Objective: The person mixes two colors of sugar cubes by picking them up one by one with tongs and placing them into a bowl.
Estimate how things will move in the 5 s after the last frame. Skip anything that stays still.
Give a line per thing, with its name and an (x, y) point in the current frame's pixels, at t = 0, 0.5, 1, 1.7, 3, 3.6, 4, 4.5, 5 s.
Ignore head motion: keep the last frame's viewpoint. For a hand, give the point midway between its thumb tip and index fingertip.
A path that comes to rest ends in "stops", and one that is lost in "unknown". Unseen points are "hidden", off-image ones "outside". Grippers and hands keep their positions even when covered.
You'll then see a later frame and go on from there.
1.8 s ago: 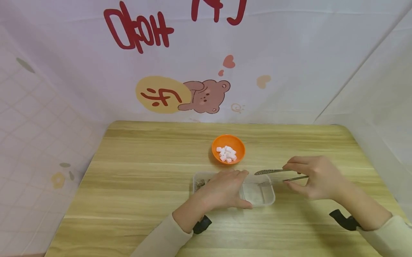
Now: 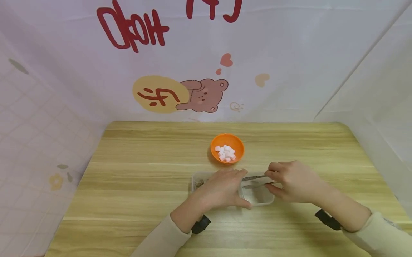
metal tongs: (264, 180) (280, 170) (269, 171) (244, 177) (214, 184) (211, 185) (218, 183) (230, 173) (242, 154)
brown sugar cube: hidden hidden hidden hidden hidden hidden (202, 188) (209, 176) (218, 153)
left hand: (250, 191) (238, 172) (212, 183) (203, 189) (200, 190) (201, 190) (201, 189) (195, 175) (195, 177)
right hand: (269, 184) (283, 173) (272, 173) (246, 179) (233, 186) (229, 187) (233, 185) (237, 176) (248, 158)

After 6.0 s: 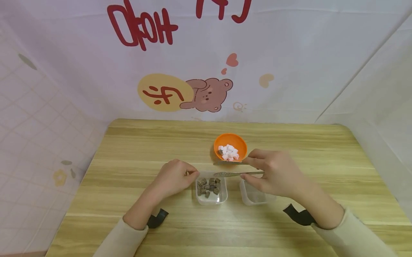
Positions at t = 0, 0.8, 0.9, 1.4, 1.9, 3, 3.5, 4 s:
metal tongs: (239, 168) (218, 179) (218, 180) (215, 182) (229, 174) (252, 148) (237, 165) (222, 183)
brown sugar cube: hidden hidden hidden hidden (209, 175) (223, 150) stops
right hand: (243, 170) (228, 184) (227, 184) (224, 182) (236, 176) (257, 153) (241, 168) (232, 187)

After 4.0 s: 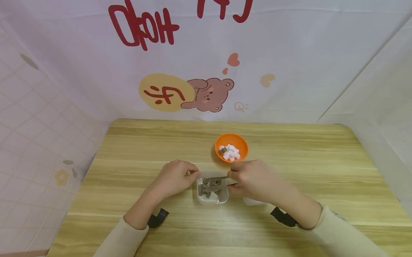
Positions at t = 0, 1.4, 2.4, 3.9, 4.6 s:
metal tongs: (223, 183) (230, 176) (253, 148) (221, 187) (214, 188)
brown sugar cube: hidden (211, 179) hidden (232, 145) (232, 145)
right hand: (233, 187) (238, 181) (259, 154) (228, 192) (227, 188)

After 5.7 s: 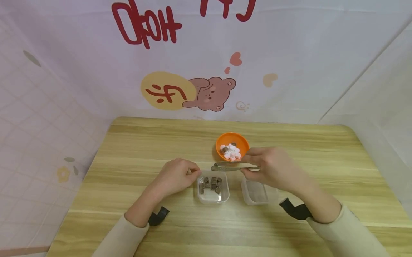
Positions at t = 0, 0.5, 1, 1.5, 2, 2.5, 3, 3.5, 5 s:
metal tongs: (236, 166) (256, 143) (247, 158) (224, 183) (218, 186) (219, 185) (233, 168) (255, 146) (218, 182)
brown sugar cube: (214, 168) (225, 143) stops
brown sugar cube: hidden hidden hidden hidden hidden (206, 189) (211, 169) (229, 153) (229, 153)
right hand: (244, 169) (262, 148) (252, 161) (231, 186) (227, 189) (225, 189) (239, 171) (260, 151) (233, 184)

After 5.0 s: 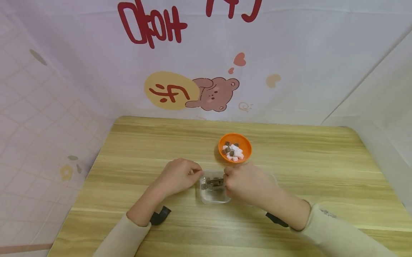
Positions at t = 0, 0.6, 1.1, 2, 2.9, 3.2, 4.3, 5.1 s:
metal tongs: (221, 183) (229, 177) (245, 159) (257, 151) (224, 182) (220, 184) (216, 183) (228, 176)
brown sugar cube: hidden (211, 179) (222, 158) (238, 142) stops
brown sugar cube: (204, 187) (204, 187) (204, 187) (204, 187) (204, 187) (204, 187) (204, 187) (209, 178)
right hand: (236, 185) (238, 182) (250, 163) (262, 156) (231, 188) (228, 188) (227, 187) (236, 180)

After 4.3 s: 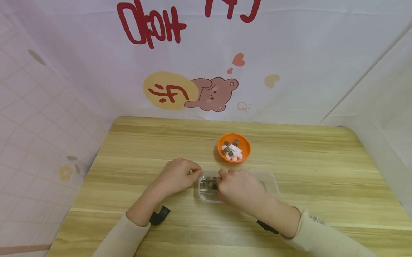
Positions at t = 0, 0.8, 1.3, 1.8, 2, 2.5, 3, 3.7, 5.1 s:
metal tongs: (215, 183) (227, 176) (255, 144) (256, 149) (248, 156) (231, 175) (219, 182) stops
brown sugar cube: (203, 186) (208, 178) (235, 140) (236, 142) (237, 144) (239, 146) stops
right hand: (226, 186) (235, 180) (260, 150) (261, 153) (254, 161) (240, 181) (233, 183) stops

